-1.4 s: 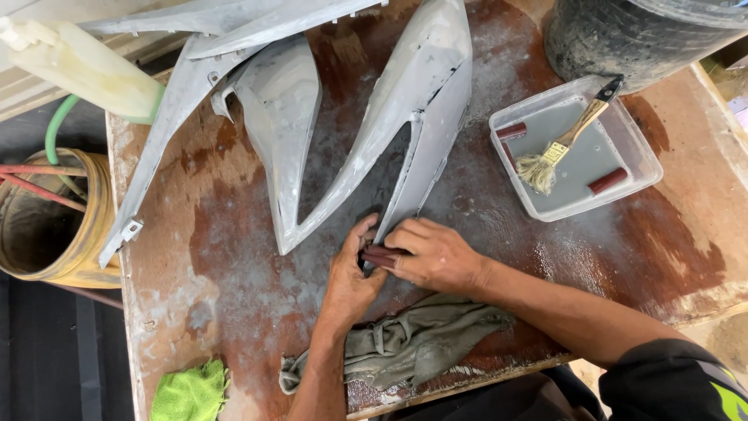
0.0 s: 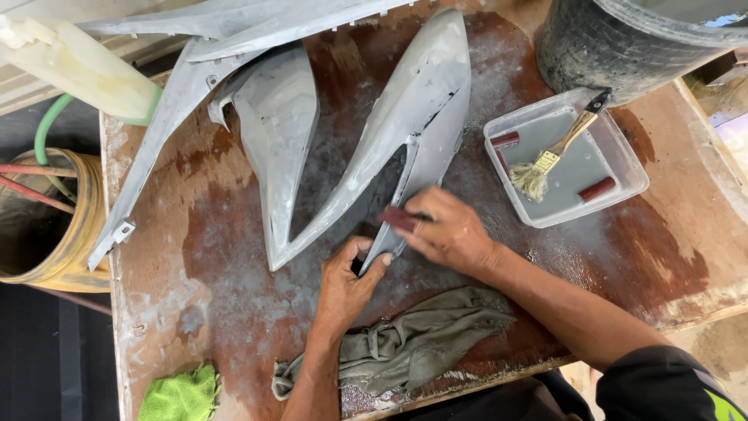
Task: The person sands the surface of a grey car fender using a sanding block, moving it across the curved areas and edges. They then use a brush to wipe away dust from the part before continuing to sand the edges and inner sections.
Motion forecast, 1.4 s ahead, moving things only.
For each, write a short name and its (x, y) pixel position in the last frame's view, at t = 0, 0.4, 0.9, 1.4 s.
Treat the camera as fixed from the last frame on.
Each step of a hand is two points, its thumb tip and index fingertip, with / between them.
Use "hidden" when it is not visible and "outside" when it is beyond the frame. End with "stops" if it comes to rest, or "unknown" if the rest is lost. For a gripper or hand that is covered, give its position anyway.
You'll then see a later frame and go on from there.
grey V-shaped fender panel: (387, 133) (387, 141) (385, 145) (384, 156)
dark red sanding block: (401, 219) (401, 223) (413, 195) (419, 189)
left hand: (391, 257)/(381, 257) (389, 261)/(376, 265) (385, 260)/(386, 239) (383, 267)/(384, 257)
right hand: (399, 223)/(401, 221) (400, 227)/(402, 223) (409, 206)/(410, 201) (415, 195)/(418, 190)

